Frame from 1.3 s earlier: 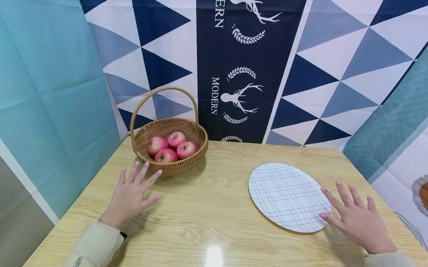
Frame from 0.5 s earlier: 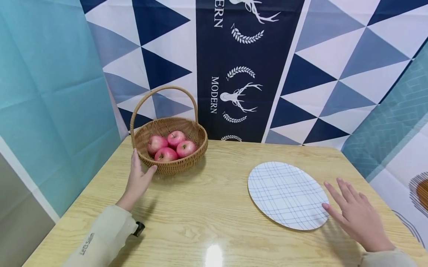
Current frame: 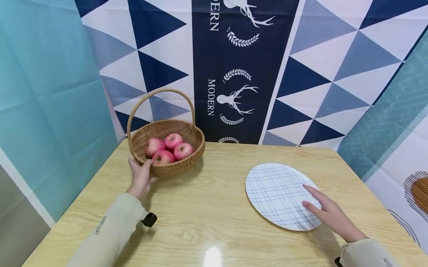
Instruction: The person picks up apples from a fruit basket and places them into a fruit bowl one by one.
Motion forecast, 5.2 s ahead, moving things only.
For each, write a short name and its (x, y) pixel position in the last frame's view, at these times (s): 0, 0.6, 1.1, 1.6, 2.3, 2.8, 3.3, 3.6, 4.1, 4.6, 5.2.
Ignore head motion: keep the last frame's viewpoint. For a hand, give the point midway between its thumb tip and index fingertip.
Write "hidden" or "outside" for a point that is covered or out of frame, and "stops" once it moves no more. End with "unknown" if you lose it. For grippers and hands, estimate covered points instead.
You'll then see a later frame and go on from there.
wicker basket with handle: (167, 148) (171, 151) (182, 160) (201, 168) stops
red apple: (184, 151) (187, 155) (198, 165) (217, 176) stops
red apple: (163, 158) (166, 162) (176, 173) (194, 184) stops
left hand: (146, 158) (153, 161) (163, 172) (181, 181) (165, 146) (181, 126) (184, 129) (190, 132) (194, 136) stops
right hand: (310, 194) (296, 190) (284, 185) (279, 185) (272, 181) (259, 163) (241, 157) (238, 159) (231, 160) (221, 155) (223, 166)

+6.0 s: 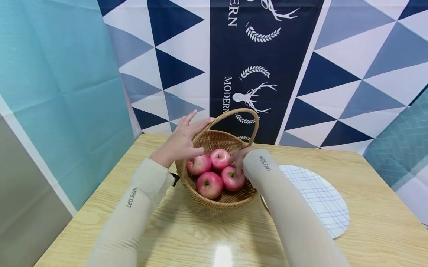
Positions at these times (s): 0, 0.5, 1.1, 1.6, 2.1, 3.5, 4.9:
red apple: (233, 179) (231, 180) (229, 180) (229, 180) (231, 176) (248, 147) (306, 149)
right hand: (240, 170) (235, 177) (243, 179) (237, 182) (237, 178) (254, 147) (311, 145)

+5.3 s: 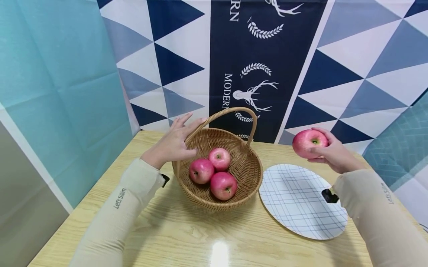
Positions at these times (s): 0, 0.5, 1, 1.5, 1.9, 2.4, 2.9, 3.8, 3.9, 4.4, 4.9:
red apple: (310, 144) (297, 158) (285, 168) (285, 169) (282, 171) stops
right hand: (314, 137) (302, 152) (292, 160) (292, 162) (287, 164) (287, 165) (283, 168) (288, 167) (289, 167) (293, 151) (265, 158)

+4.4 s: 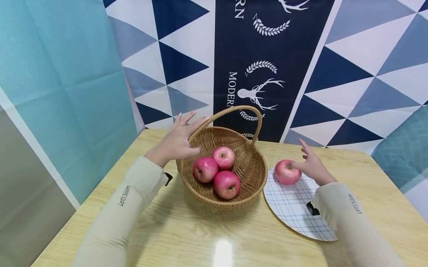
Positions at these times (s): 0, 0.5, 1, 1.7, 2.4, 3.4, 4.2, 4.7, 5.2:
red apple: (227, 185) (227, 185) (227, 185) (227, 185) (227, 185) (217, 187) (219, 188) (227, 180) (233, 168)
right hand: (299, 151) (270, 157) (247, 163) (231, 166) (231, 178) (223, 190) (225, 194) (230, 182) (236, 170)

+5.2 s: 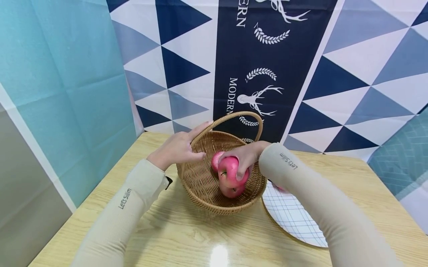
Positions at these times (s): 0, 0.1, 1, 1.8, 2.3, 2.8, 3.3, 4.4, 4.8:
red apple: (233, 172) (234, 170) (247, 162) (260, 162) (288, 165) (314, 166) (332, 169) (329, 168) (328, 167)
right hand: (236, 175) (237, 172) (250, 162) (264, 160) (291, 163) (319, 164) (339, 165) (337, 161) (335, 159)

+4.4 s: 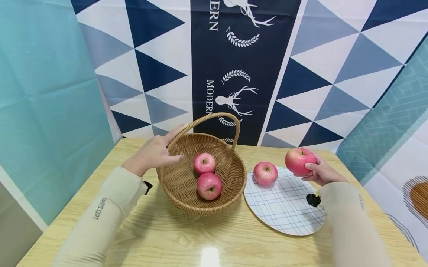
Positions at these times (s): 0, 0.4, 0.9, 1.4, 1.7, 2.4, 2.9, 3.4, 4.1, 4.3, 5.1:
red apple: (301, 162) (301, 161) (295, 164) (292, 169) (293, 168) (289, 172) (288, 172) (291, 175) (293, 176) (293, 176) hidden
right hand: (308, 154) (307, 152) (302, 156) (299, 162) (299, 162) (294, 166) (295, 167) (300, 170) (307, 162) (306, 149) (249, 164)

